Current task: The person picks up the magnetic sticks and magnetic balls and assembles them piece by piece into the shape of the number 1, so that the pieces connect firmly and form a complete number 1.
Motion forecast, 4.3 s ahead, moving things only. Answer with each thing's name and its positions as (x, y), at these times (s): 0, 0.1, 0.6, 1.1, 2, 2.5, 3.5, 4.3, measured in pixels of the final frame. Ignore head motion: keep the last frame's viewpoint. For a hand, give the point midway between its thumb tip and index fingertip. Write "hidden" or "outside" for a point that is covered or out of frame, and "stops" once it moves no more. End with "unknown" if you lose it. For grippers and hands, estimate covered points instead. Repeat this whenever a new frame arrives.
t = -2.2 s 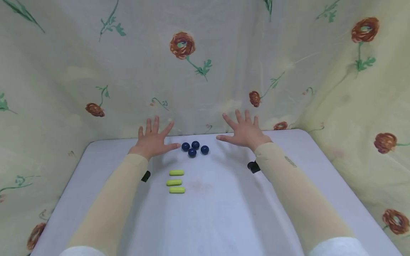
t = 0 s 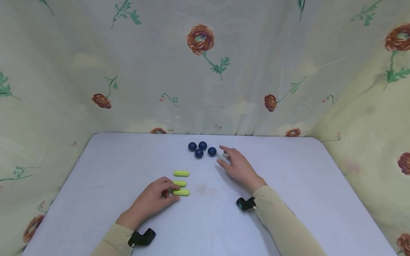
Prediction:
dark blue magnetic ball: (212, 151) (212, 151) (212, 151) (213, 152) (230, 162) (238, 172) stops
yellow-green magnetic stick: (181, 193) (181, 193) (181, 193) (181, 193) (181, 193) (181, 193) (181, 194) (197, 195)
right hand: (222, 151) (220, 150) (215, 146) (214, 150) (231, 160) (239, 168) stops

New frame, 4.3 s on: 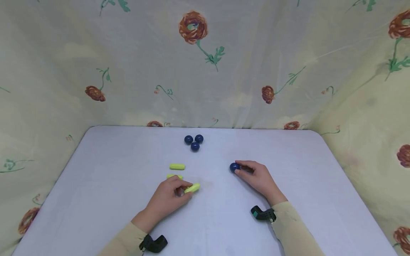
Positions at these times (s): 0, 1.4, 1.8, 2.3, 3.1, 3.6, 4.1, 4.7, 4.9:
yellow-green magnetic stick: (192, 188) (219, 178) (223, 175) (225, 174) (227, 177) stops
left hand: (197, 187) (223, 176) (227, 173) (229, 173) (230, 175) (230, 176) (230, 176) (216, 167) (206, 159)

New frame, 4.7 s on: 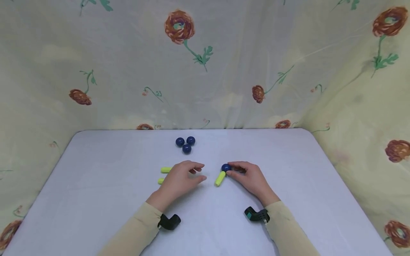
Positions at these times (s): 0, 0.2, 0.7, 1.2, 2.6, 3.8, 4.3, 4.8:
dark blue magnetic ball: (180, 142) (180, 142) (180, 142) (180, 142) (172, 144) (190, 171) (199, 183) (202, 187)
left hand: (209, 169) (198, 161) (183, 149) (182, 139) (180, 142) (198, 168) (207, 179) (208, 183)

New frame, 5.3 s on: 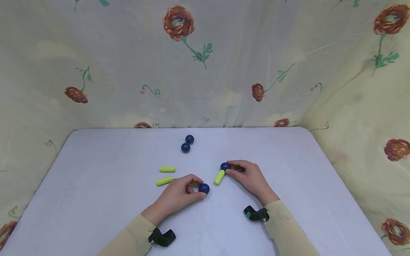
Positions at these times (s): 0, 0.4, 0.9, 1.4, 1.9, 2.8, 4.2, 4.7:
dark blue magnetic ball: (204, 188) (205, 189) (209, 189) (211, 187) stops

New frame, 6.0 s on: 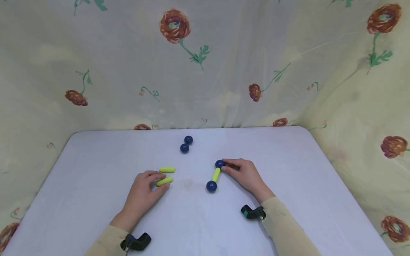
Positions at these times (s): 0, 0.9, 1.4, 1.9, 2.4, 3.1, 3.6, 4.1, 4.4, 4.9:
yellow-green magnetic stick: (165, 181) (164, 183) (164, 184) (164, 184) (170, 186) (178, 189) (184, 191) (190, 194) (192, 194) (196, 194)
left hand: (174, 177) (174, 179) (174, 179) (174, 179) (179, 182) (187, 185) (193, 188) (199, 189) (200, 189) (204, 189)

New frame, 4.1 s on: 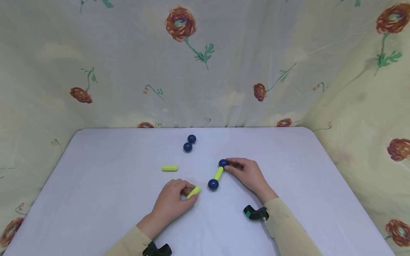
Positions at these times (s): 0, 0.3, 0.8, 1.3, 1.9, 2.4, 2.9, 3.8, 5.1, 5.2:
yellow-green magnetic stick: (193, 193) (195, 193) (199, 193) (203, 193) stops
left hand: (202, 188) (203, 188) (207, 189) stops
right hand: (229, 161) (229, 161) (229, 161) (229, 161) (228, 162) (228, 162) (231, 161) (218, 179) stops

